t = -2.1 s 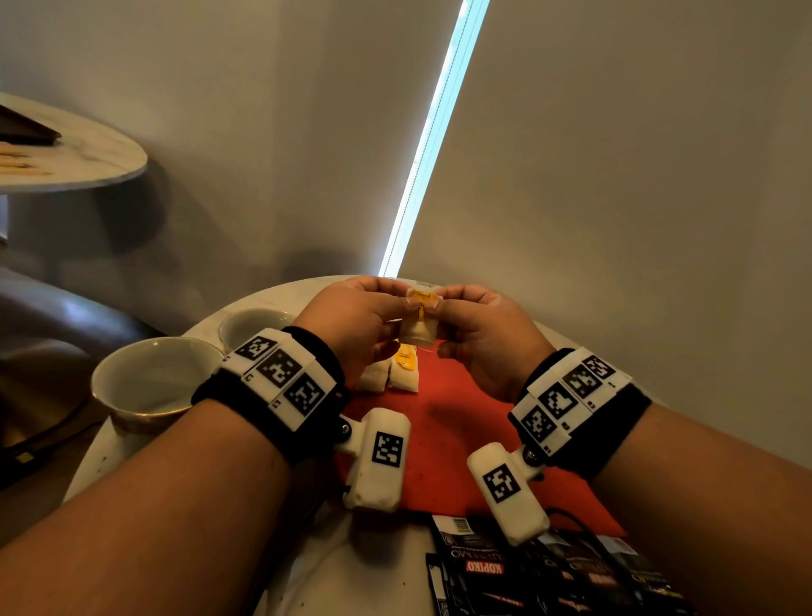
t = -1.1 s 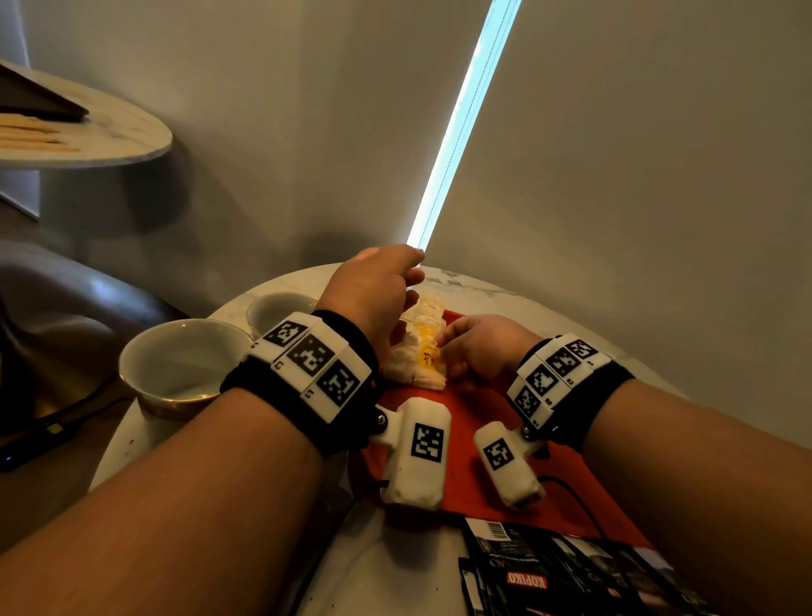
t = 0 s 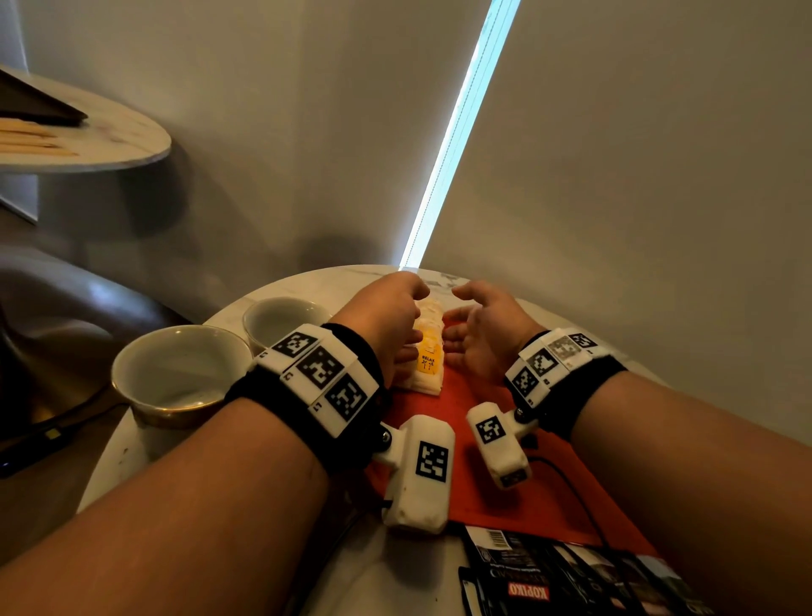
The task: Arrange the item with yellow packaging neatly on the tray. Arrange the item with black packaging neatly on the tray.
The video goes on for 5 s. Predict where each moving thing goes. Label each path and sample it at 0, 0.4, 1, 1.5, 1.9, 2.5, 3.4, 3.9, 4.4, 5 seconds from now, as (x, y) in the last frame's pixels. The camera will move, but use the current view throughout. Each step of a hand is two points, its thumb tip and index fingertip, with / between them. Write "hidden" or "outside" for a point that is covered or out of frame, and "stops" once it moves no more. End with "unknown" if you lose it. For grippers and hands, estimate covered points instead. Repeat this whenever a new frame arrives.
bunch of black coffee sachets: hidden hidden hidden hidden hidden outside outside outside outside (656, 436)
left hand: (427, 291)/(430, 317) (414, 284)/(423, 310) (404, 268)/(415, 281) (405, 279)/(413, 288) (421, 286)/(417, 313) (425, 266)/(441, 288) (690, 289)/(696, 326) (719, 326)/(727, 368) outside (739, 404)/(732, 370)
right hand: (449, 295)/(433, 318) (446, 284)/(433, 313) (467, 292)/(445, 325) (452, 301)/(435, 335) (462, 303)/(438, 348) (632, 336)/(589, 368) outside outside/(794, 615) outside outside

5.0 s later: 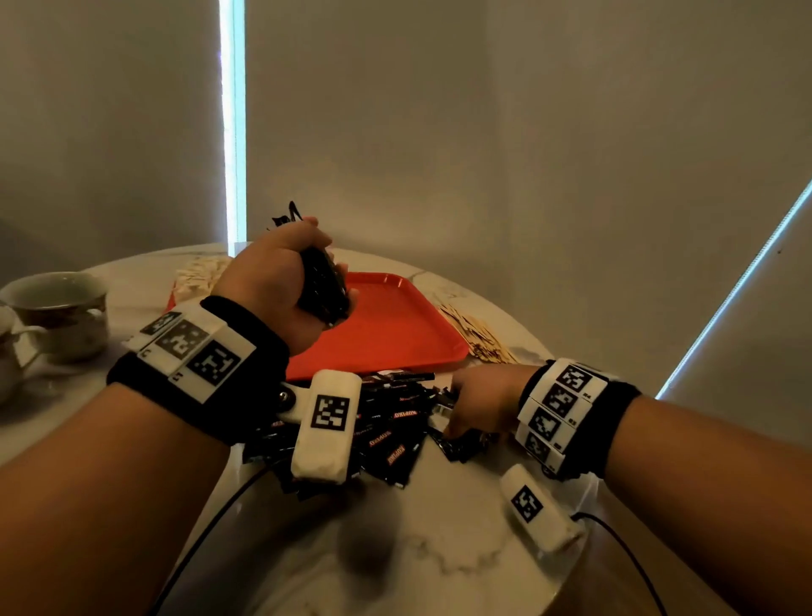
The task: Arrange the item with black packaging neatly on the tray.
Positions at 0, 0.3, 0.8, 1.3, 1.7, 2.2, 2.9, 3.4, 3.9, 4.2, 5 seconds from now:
bunch of black coffee sachets: (320, 279) (319, 286) (346, 303) (330, 288) (297, 287) (306, 300) (259, 218) (240, 245) (250, 254) stops
black coffee sachet with barcode: (457, 432) (467, 412) (394, 288) (342, 275) (309, 273) hidden hidden hidden hidden hidden hidden
left hand: (334, 242)/(328, 225) (340, 248)/(333, 254) (384, 273)/(383, 271) (341, 281)/(344, 272) (308, 271)/(308, 270) (328, 276)/(321, 277) (263, 160)/(293, 172) (237, 193)/(274, 206) (250, 202)/(287, 224) (241, 192)/(279, 221) (236, 211)/(277, 223)
right hand: (443, 430)/(458, 413) (463, 411)/(482, 408) (406, 293)/(399, 285) (378, 320)/(381, 286) (412, 410)/(377, 383) (446, 348)/(427, 346) (284, 230)/(284, 170) (248, 254)/(265, 212) (236, 265)/(263, 225) (247, 256)/(263, 221) (247, 231)/(251, 207)

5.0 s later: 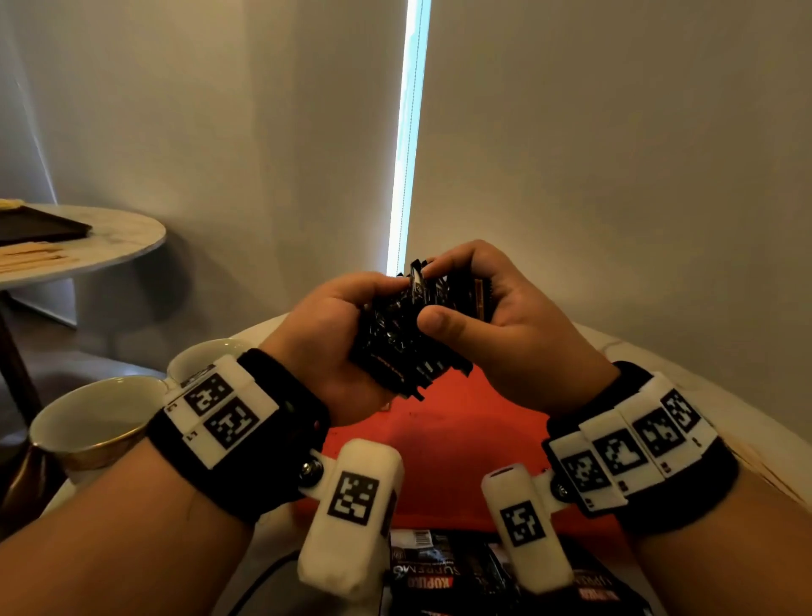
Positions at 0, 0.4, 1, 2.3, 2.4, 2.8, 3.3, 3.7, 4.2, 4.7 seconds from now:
bunch of black coffee sachets: (415, 330) (432, 327) (432, 338) (360, 306) (360, 308) (368, 317) (379, 330) (379, 327) (368, 332) (377, 333)
black Kopiko coffee sachet: hidden hidden hidden hidden hidden hidden hidden (403, 306) (437, 297) (430, 339)
left hand: (404, 278)/(455, 293) (417, 275)/(473, 310) (450, 282)/(488, 313) (365, 276)/(388, 289) (362, 275)/(388, 286) (371, 287)/(394, 299) (388, 278)/(410, 293) (377, 288)/(406, 292) (385, 289)/(395, 305) (421, 314)/(425, 323)
right hand: (420, 315)/(426, 276) (422, 374)/(418, 261) (413, 392)/(415, 294) (447, 340)/(452, 384) (448, 354)/(449, 378) (448, 310)/(461, 367) (403, 315)/(384, 280) (434, 336)/(394, 273) (461, 269)/(453, 259) (417, 292)/(420, 294)

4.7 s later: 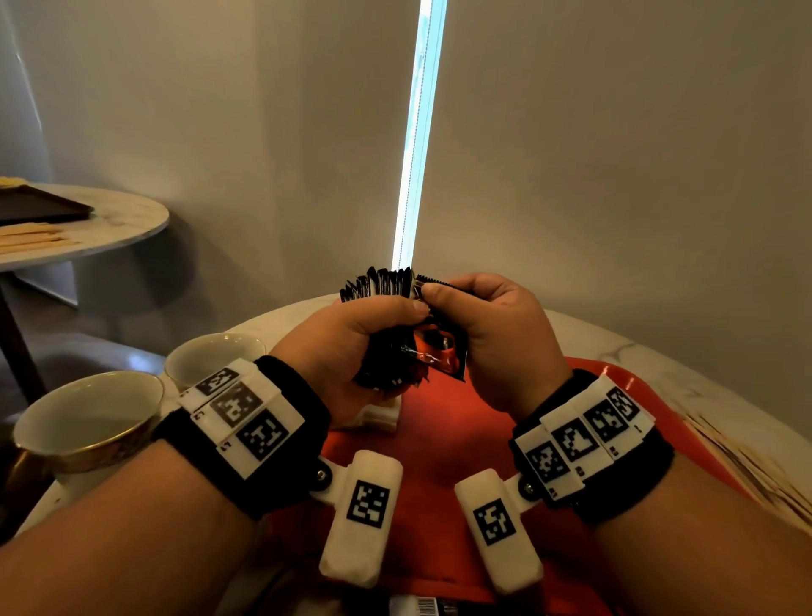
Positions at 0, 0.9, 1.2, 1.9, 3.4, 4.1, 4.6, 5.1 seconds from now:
bunch of black coffee sachets: (384, 333) (347, 288) (357, 299) (342, 317) (377, 345) (352, 326) (351, 326) (357, 331)
black Kopiko coffee sachet: (440, 340) (445, 323) (438, 358) (427, 364) (423, 382) stops
black Kopiko coffee sachet: hidden hidden hidden hidden (398, 316) (471, 298) (477, 370) (469, 374)
left hand: (433, 314)/(436, 322) (374, 247)/(380, 264) (382, 255)/(392, 271) (356, 271)/(381, 289) (380, 283)/(417, 309) (363, 283)/(390, 302) (362, 283)/(387, 301) (368, 288)/(395, 305)
right hand: (429, 290)/(432, 291) (462, 338)/(458, 324) (460, 373)/(445, 361) (456, 373)/(447, 365) (427, 343)/(408, 302) (484, 305)/(477, 296) (492, 371)/(481, 362) (487, 372)/(479, 368)

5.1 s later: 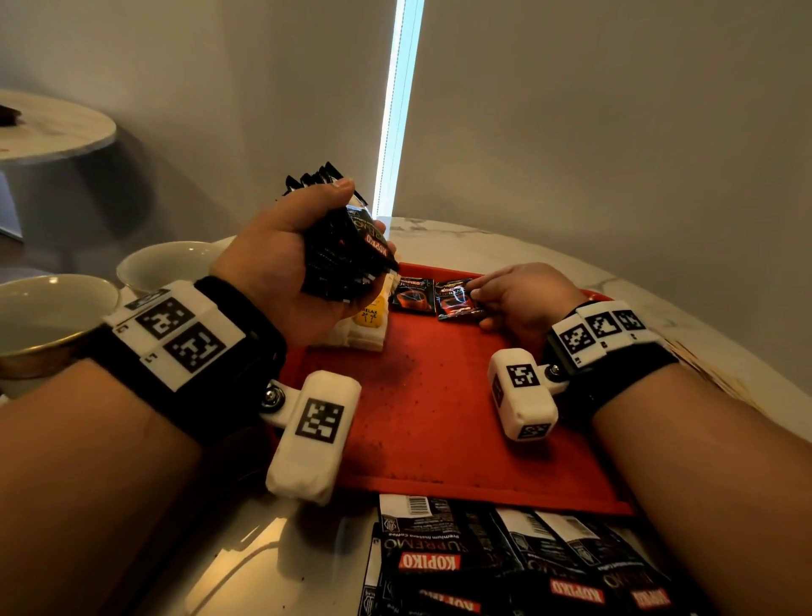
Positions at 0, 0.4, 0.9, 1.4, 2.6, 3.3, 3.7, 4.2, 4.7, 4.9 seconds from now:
bunch of black coffee sachets: (341, 240) (342, 243) (346, 246) (347, 246) (347, 247) (358, 250) (368, 260) (343, 244) stops
black Kopiko coffee sachet: hidden hidden hidden hidden hidden hidden (400, 241) (454, 219) (422, 291) (419, 294)
left hand: (355, 182)/(382, 216) (357, 183)/(385, 218) (358, 191)/(391, 226) (359, 188)/(387, 222) (360, 190)/(389, 226) (370, 200)/(396, 225) (374, 194)/(405, 224) (349, 184)/(377, 213) stops
right hand: (475, 298)/(467, 294) (469, 291)/(471, 295) (471, 292)/(470, 297) (443, 279)/(441, 288) (459, 277)/(434, 291) (430, 263)/(418, 216) (410, 259)/(391, 209) (461, 238)/(460, 239) (448, 304)/(448, 290) (443, 307)/(442, 293)

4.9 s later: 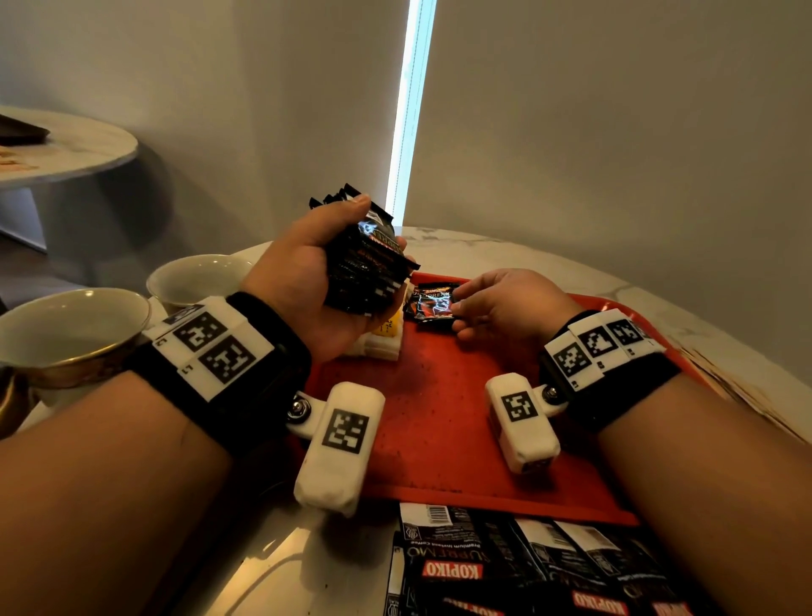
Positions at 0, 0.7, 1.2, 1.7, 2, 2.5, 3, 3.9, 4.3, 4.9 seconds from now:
bunch of black coffee sachets: (364, 255) (364, 256) (365, 257) (378, 263) (381, 267) (375, 270) (369, 264) (367, 268) (372, 270) (393, 282)
black Kopiko coffee sachet: hidden hidden hidden (399, 241) (406, 246) (467, 201) (489, 302) (471, 316) stops
left hand: (372, 202)/(399, 227) (368, 200)/(398, 228) (371, 207)/(398, 229) (385, 214)/(413, 227) (389, 209)/(411, 238) (395, 208)/(405, 239) (382, 204)/(402, 242) (382, 204)/(403, 240) (387, 209)/(408, 245) (403, 208)/(436, 246)
right hand: (457, 316)/(456, 302) (464, 313)/(453, 304) (462, 296)/(452, 283) (432, 281)/(399, 214) (417, 271)/(407, 234) (483, 212)/(476, 206) (501, 302)/(493, 283) (490, 306)/(487, 295) (491, 296)/(489, 295) (417, 297)/(421, 249)

